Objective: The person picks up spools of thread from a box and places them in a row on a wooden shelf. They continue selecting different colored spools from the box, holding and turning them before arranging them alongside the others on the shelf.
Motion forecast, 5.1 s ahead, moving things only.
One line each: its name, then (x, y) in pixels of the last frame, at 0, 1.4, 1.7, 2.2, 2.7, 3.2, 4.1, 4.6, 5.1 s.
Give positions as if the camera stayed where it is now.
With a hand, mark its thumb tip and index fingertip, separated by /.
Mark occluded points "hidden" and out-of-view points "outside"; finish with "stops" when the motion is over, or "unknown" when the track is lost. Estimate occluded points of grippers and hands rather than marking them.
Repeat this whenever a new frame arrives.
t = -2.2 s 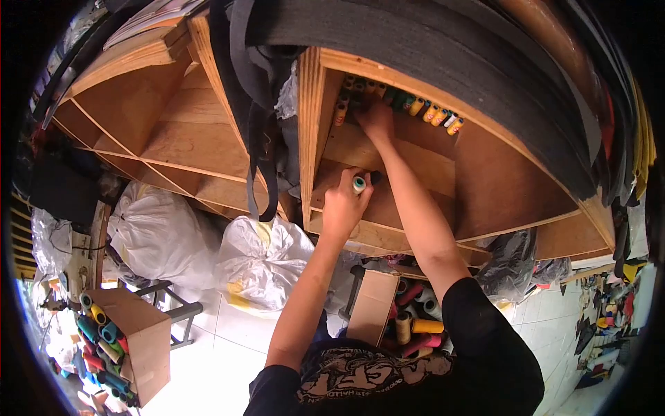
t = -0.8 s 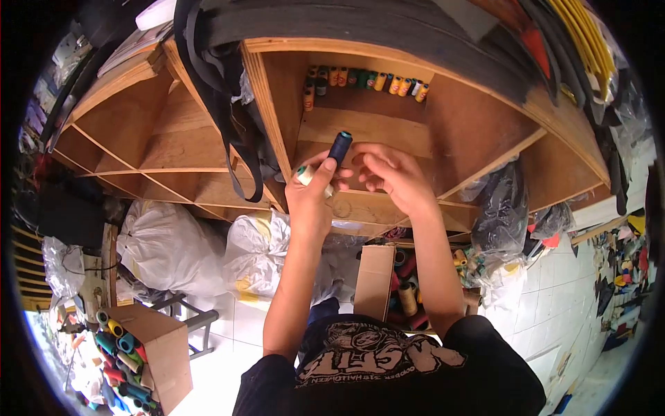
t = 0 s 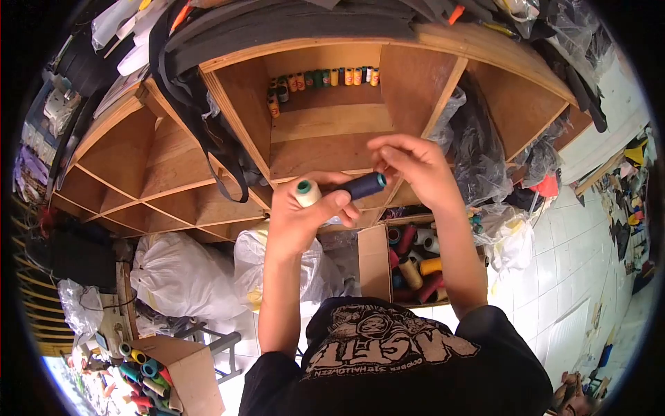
navy thread spool: (362, 186) (340, 170) (331, 160) (301, 105) (279, 100) (278, 100) (275, 98) (275, 98) hidden
white thread spool with green core: (308, 193) (308, 196) (308, 194) (294, 149) (301, 149) (300, 148) (299, 138) (296, 135) (288, 104)
left hand: (345, 195)/(348, 180) (342, 187)/(332, 175) (335, 179)/(321, 167) (302, 143)/(295, 142) (305, 143)/(297, 140) (303, 143)/(295, 140) (301, 147)/(290, 139) (299, 144)/(290, 136) (298, 145)/(282, 130)
right hand: (383, 155)/(371, 150) (366, 183)/(365, 168) (357, 169)/(355, 159) (302, 106)/(311, 101) (281, 97)/(286, 95) (282, 101)/(288, 96) (304, 135)/(302, 126) (299, 137)/(298, 129) (288, 107)/(291, 97)

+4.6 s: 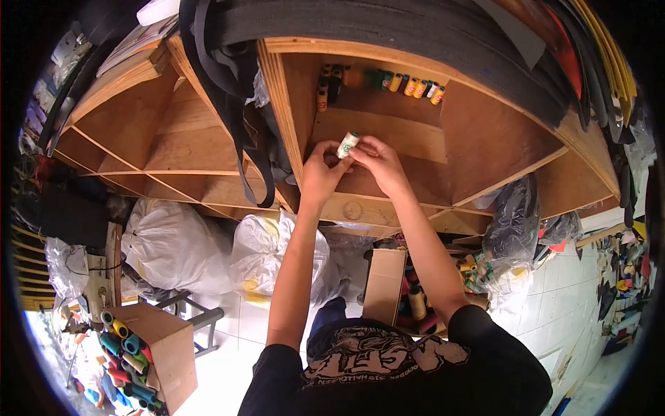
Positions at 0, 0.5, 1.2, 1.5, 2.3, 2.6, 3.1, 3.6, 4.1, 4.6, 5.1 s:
white thread spool with green core: (347, 145) (341, 102) (333, 101) stops
black thread spool with teal core: hidden hidden hidden hidden hidden hidden hidden hidden (522, 284) (504, 279) (472, 276)
cream thread spool with blue core: hidden hidden hidden hidden hidden hidden hidden hidden (442, 278) (474, 280) (440, 284)
left hand: (349, 157)/(339, 143) (347, 158)/(331, 133) (345, 158)/(332, 134) (345, 158)/(332, 133) (354, 174)/(358, 159) (472, 288)/(478, 287) (484, 272)/(484, 267) (499, 295)/(510, 281) (450, 284)/(449, 275) (492, 290)/(495, 269) (458, 277)/(466, 261)
right hand: (352, 150)/(351, 139) (342, 106)/(347, 95) (341, 109)/(341, 96) (340, 108)/(341, 91) (399, 240)/(395, 230) (478, 315)/(473, 313) (487, 272)/(488, 267) (474, 277)/(479, 272) (522, 287)/(523, 281) (509, 290)/(518, 277) (491, 274)/(495, 264)

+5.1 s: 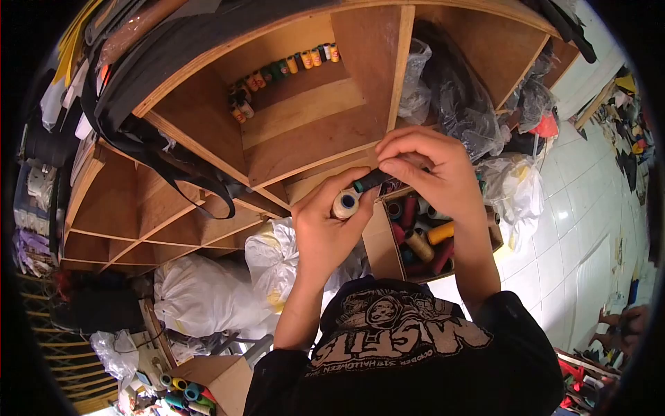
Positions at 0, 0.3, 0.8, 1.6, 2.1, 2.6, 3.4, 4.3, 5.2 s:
black thread spool with teal core: (371, 180) (368, 162) (373, 169) (372, 159) (339, 154) (273, 88) hidden hidden hidden
cream thread spool with blue core: (346, 204) (342, 192) (352, 195) (340, 198) (312, 187) (274, 141) (276, 141) (273, 140) (262, 125)
left hand: (365, 188)/(360, 169) (358, 174)/(350, 156) (370, 182)/(359, 163) (364, 179)/(367, 172) (327, 171)/(337, 170) (277, 138)/(269, 133) (278, 140)/(266, 132) (279, 138)/(255, 129) (270, 133)/(258, 132)
right hand: (384, 166)/(385, 154) (392, 167)/(394, 157) (401, 161)/(406, 151) (386, 168)/(363, 154) (344, 161)/(332, 151) (262, 92)/(270, 83) (249, 84)/(252, 79) (251, 101)/(257, 101) (264, 125)/(260, 119)

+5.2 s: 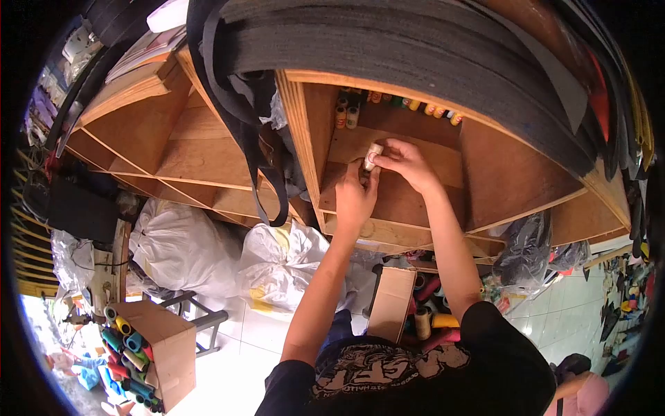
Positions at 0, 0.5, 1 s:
cream thread spool with blue core: (372, 156) (373, 105) hidden
left hand: (376, 171)/(363, 160) (377, 171)/(353, 150) (374, 173)/(353, 149)
right hand: (376, 158)/(371, 147) (372, 108)/(377, 94) (365, 103)/(375, 91)

